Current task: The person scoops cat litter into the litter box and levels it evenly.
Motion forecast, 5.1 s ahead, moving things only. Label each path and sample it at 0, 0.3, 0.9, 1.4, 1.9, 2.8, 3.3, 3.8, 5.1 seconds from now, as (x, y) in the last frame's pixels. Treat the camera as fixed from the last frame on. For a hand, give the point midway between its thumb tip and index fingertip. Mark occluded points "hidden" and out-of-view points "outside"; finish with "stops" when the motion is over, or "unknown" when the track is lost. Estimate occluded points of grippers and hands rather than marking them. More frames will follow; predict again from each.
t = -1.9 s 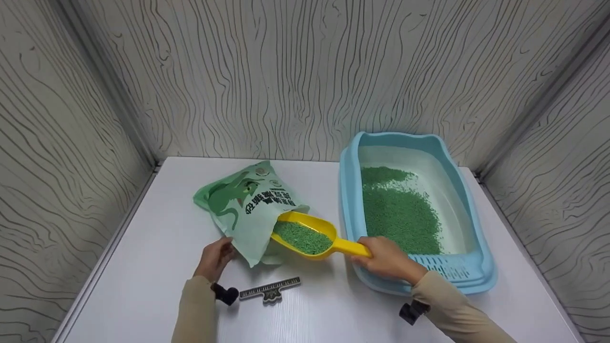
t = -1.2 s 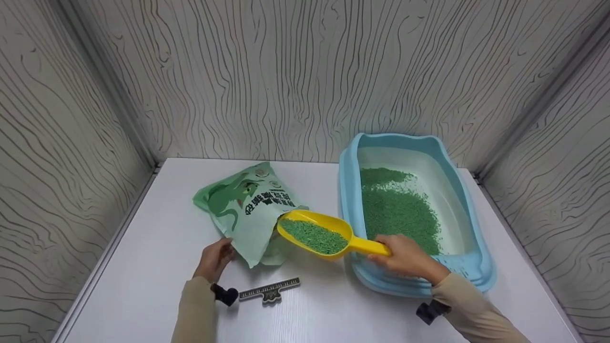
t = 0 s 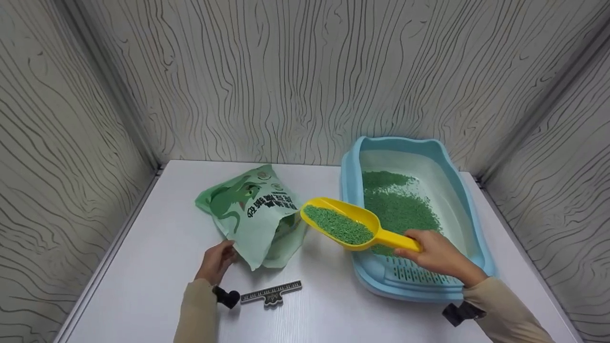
yellow plastic scoop: (351, 227) (361, 220) (381, 211) (401, 205) (408, 201) (426, 203) (433, 201) (438, 205) (442, 208)
right hand: (404, 257) (413, 252) (433, 245) (451, 239) (456, 236) (461, 237) (461, 233) (462, 221) (466, 217)

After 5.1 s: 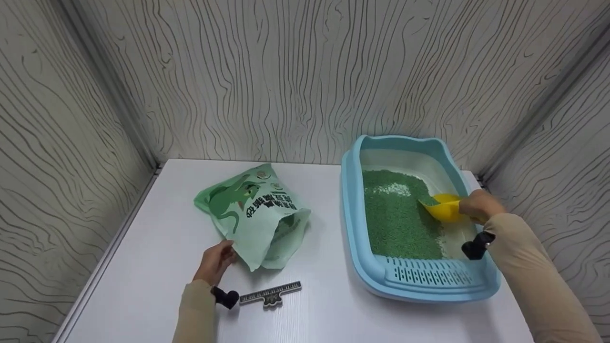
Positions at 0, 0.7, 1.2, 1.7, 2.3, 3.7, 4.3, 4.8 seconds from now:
yellow plastic scoop: (443, 208) (421, 197) (404, 196) (403, 195) (407, 194) (412, 197) (411, 194) (408, 192)
right hand: (468, 217) (446, 215) (432, 217) (428, 216) (436, 224) (448, 236) stops

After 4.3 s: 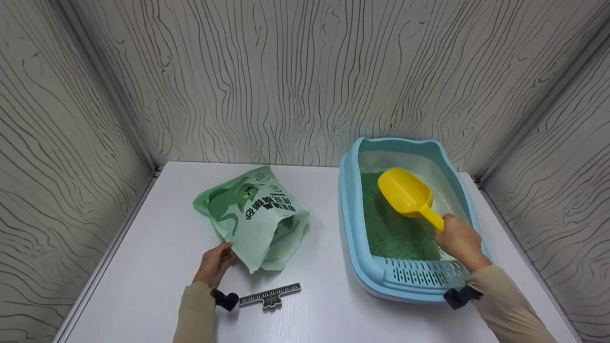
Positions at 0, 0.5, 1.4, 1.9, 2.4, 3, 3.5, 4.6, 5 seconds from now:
yellow plastic scoop: (409, 195) (406, 193) (391, 188) (374, 191) (355, 209) (346, 228) (336, 240) (316, 248) (310, 249)
right hand: (445, 235) (443, 236) (432, 233) (418, 235) (404, 243) (395, 258) (387, 266) (361, 273) (351, 273)

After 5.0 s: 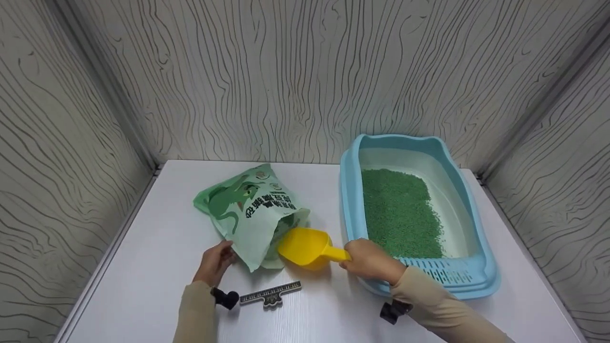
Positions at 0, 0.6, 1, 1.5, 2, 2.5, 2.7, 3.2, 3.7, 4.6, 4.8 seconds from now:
yellow plastic scoop: (310, 248) (300, 242) (294, 233) (288, 231) (286, 232) (286, 234) (286, 234) (286, 232) (289, 230) stops
right hand: (351, 271) (336, 262) (324, 253) (310, 254) (305, 258) (304, 263) (302, 262) (304, 258) (306, 255) (312, 259) (312, 259)

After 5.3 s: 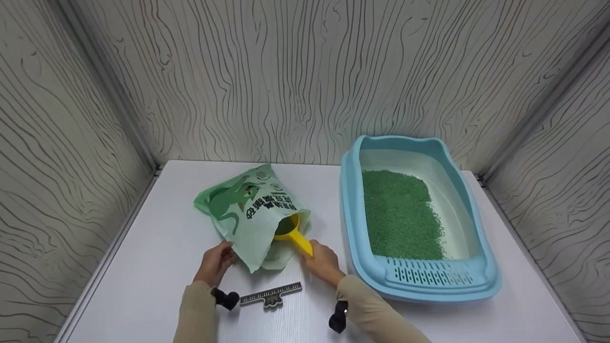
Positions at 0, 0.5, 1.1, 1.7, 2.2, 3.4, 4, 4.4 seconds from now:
yellow plastic scoop: (292, 232) (291, 235) (290, 237) (293, 238) (296, 245) (304, 244) (310, 245) (315, 245)
left hand: (241, 251) (242, 252) (242, 252) (242, 251) (242, 251) (239, 254) (272, 239) (282, 236)
right hand: (311, 259) (311, 262) (312, 266) (320, 270) (324, 278) (339, 281) (348, 280) (362, 281)

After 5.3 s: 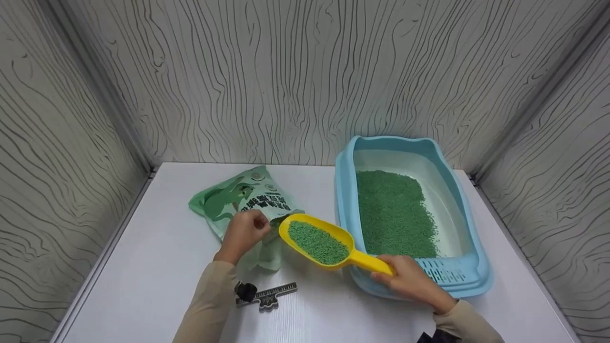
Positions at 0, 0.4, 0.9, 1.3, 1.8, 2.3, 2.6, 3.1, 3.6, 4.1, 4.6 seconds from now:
yellow plastic scoop: (326, 244) (330, 243) (341, 234) (356, 220) (369, 207) (380, 202) (387, 198) (395, 191) stops
right hand: (377, 277) (382, 277) (393, 269) (407, 258) (419, 246) (426, 243) (433, 238) (440, 231) (440, 228) (439, 225) (433, 220)

